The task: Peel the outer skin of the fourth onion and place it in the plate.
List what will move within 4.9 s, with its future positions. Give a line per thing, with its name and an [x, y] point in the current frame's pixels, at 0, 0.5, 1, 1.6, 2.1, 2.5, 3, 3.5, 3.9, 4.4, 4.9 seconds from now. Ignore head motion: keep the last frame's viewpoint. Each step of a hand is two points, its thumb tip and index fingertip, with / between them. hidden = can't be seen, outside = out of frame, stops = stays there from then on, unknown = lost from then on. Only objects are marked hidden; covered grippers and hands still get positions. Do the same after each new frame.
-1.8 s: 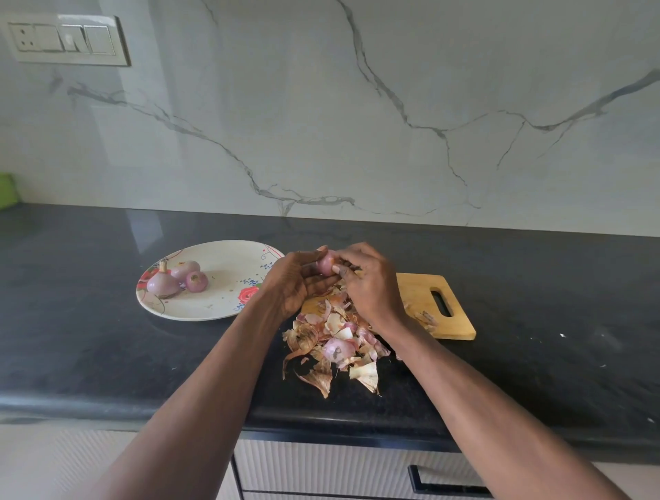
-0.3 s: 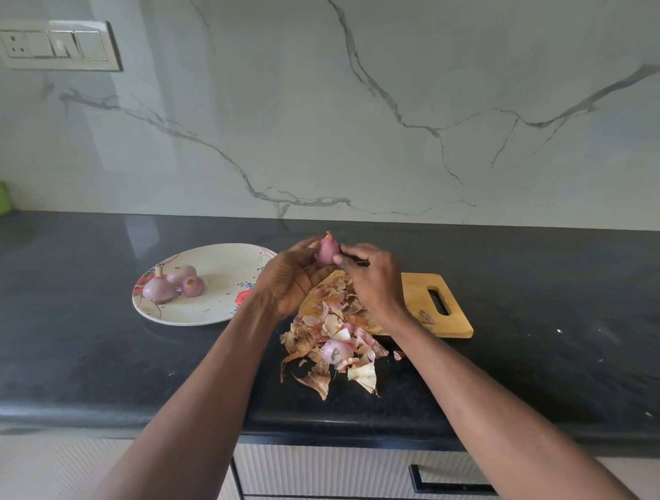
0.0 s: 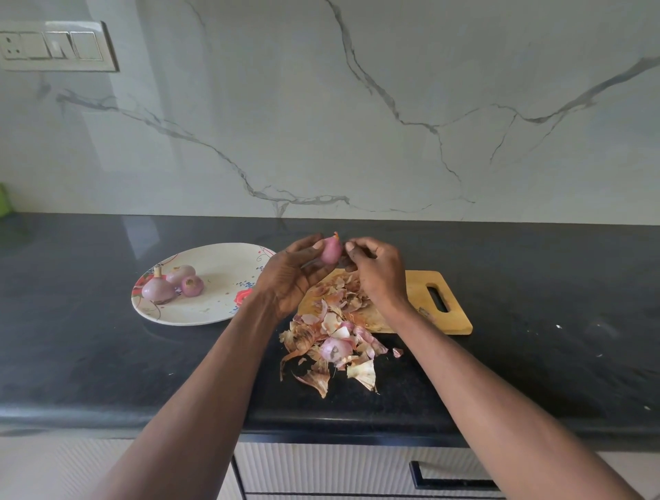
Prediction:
left hand: [323, 249]/[325, 241] [312, 244]/[319, 243] [325, 249]/[331, 249] [329, 252]/[336, 254] [331, 255]/[338, 253] [326, 252]/[337, 252] [327, 255]/[335, 252] [326, 255]/[335, 253] [323, 252]/[333, 255] [315, 246]/[320, 247] [325, 256]/[329, 258]
right hand: [345, 247]/[344, 242] [350, 248]/[349, 239] [343, 249]/[343, 244] [341, 257]/[348, 262] [349, 250]/[345, 257] [347, 250]/[341, 256] [346, 247]/[344, 251] [346, 251]/[343, 257] [348, 256]/[349, 256] [343, 268]/[345, 278] [337, 257]/[341, 264]

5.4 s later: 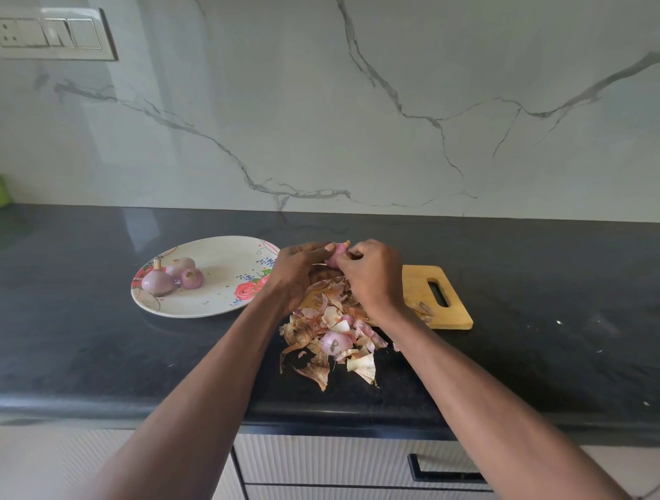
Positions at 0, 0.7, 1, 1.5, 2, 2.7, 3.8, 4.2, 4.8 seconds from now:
left hand: [333, 251]/[342, 251] [329, 247]/[336, 252] [324, 244]/[335, 255] [329, 248]/[334, 251] [322, 241]/[331, 253] [334, 252]/[336, 248] [326, 237]/[340, 250] [327, 248]/[333, 252] [327, 246]/[337, 252]
right hand: [336, 247]/[347, 271] [342, 251]/[346, 262] [344, 249]/[347, 262] [340, 251]/[341, 256] [341, 251]/[343, 265] [338, 244]/[341, 257] [348, 247]/[350, 249] [343, 241]/[350, 247] [348, 245]/[353, 253]

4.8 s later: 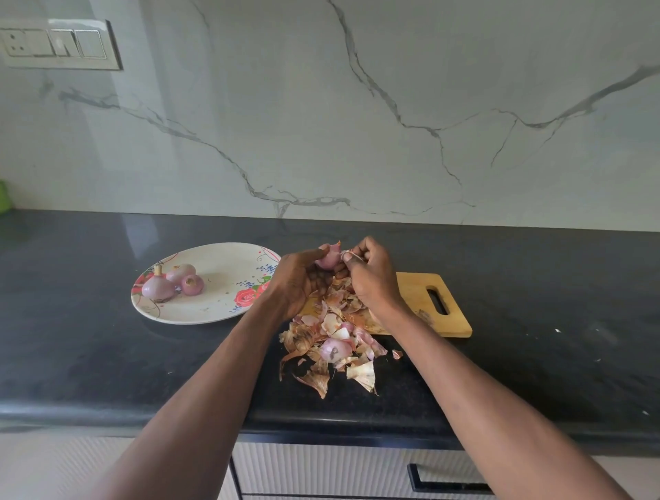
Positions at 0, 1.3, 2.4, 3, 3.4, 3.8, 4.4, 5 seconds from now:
small pink onion: [329, 257] [334, 255] [326, 249] [334, 256] [338, 259] [336, 257] [344, 266] [339, 260]
left hand: [326, 253]/[337, 259] [324, 252]/[330, 249] [321, 249]/[326, 253] [332, 255]/[332, 251] [337, 255]/[337, 255] [333, 253]/[338, 248] [345, 268]/[346, 256] [333, 255]/[338, 252]
right hand: [348, 252]/[352, 260] [346, 248]/[347, 247] [357, 251]/[352, 264] [335, 249]/[334, 262] [337, 261]/[344, 268] [343, 249]/[341, 259] [346, 265]/[349, 270] [352, 266]/[351, 267]

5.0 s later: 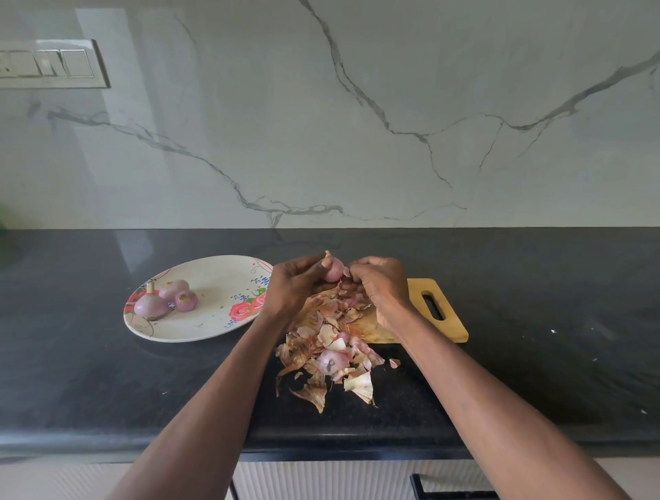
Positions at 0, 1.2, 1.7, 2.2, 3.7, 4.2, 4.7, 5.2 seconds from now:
small pink onion: [333, 269] [329, 267] [321, 262] [331, 271] [329, 268] [331, 268] [322, 259] [315, 256]
left hand: [326, 265]/[332, 261] [326, 262]/[328, 261] [317, 257]/[322, 254] [329, 266]/[332, 261] [330, 265]/[331, 260] [331, 271]/[330, 266] [311, 259]/[323, 256] [311, 257]/[311, 249]
right hand: [346, 275]/[345, 276] [349, 270]/[347, 276] [335, 276]/[331, 274] [328, 268]/[332, 273] [334, 263]/[333, 266] [332, 259]/[336, 272] [348, 264]/[347, 263] [339, 294]/[338, 289]

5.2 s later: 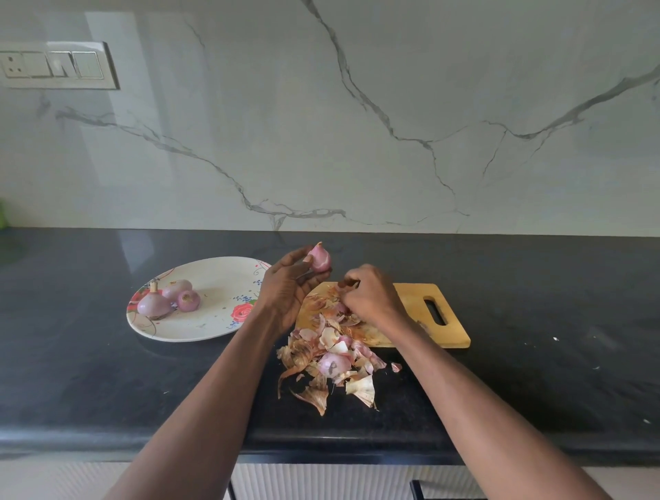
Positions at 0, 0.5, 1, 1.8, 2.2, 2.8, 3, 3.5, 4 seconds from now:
small pink onion: [319, 259] [332, 269] [337, 272] [331, 267] [332, 269] [316, 262] [327, 266] [336, 273] [333, 269]
left hand: [314, 260]/[314, 252] [332, 273]/[332, 261] [335, 277]/[336, 263] [329, 271]/[331, 269] [325, 270]/[335, 270] [314, 266]/[314, 262] [323, 270]/[324, 263] [337, 281]/[338, 273] [325, 273]/[336, 269]
right hand: [341, 297]/[340, 292] [335, 266]/[337, 275] [335, 269]/[339, 280] [346, 275]/[344, 273] [347, 276]/[345, 273] [338, 293]/[341, 305] [341, 265]/[345, 263] [338, 271]/[342, 281] [347, 270]/[347, 279]

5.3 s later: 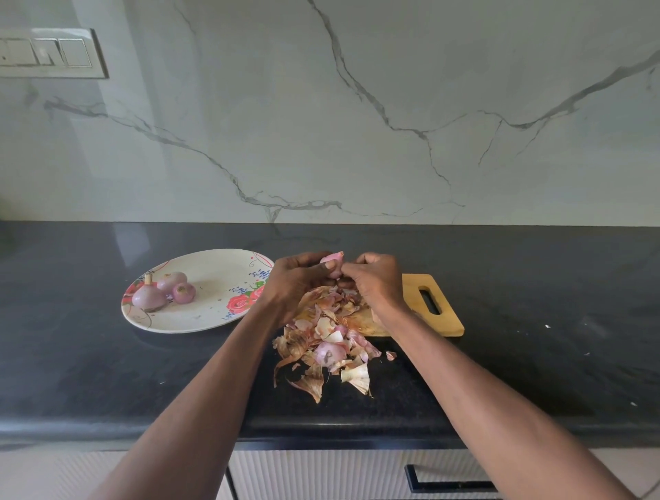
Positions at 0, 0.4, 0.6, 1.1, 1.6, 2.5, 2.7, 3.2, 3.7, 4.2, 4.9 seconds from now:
small pink onion: [333, 265] [323, 256] [320, 256] [331, 264] [334, 261] [322, 258] [328, 263] [333, 263] [330, 261] stops
left hand: [331, 268]/[337, 260] [315, 258]/[322, 256] [311, 257]/[319, 254] [331, 268]/[334, 261] [329, 261]/[334, 256] [320, 260]/[323, 258] [324, 263]/[328, 259] [330, 266]/[335, 260] [322, 259]/[327, 261] [325, 263]/[330, 263] [323, 262]/[323, 256]
right hand: [335, 272]/[345, 278] [345, 263]/[343, 273] [332, 284]/[329, 288] [330, 261]/[333, 274] [332, 264]/[338, 271] [332, 277]/[336, 290] [327, 258]/[329, 258] [328, 259]/[332, 265] [345, 266]/[343, 263] [342, 261]/[344, 260] [329, 268]/[337, 256]

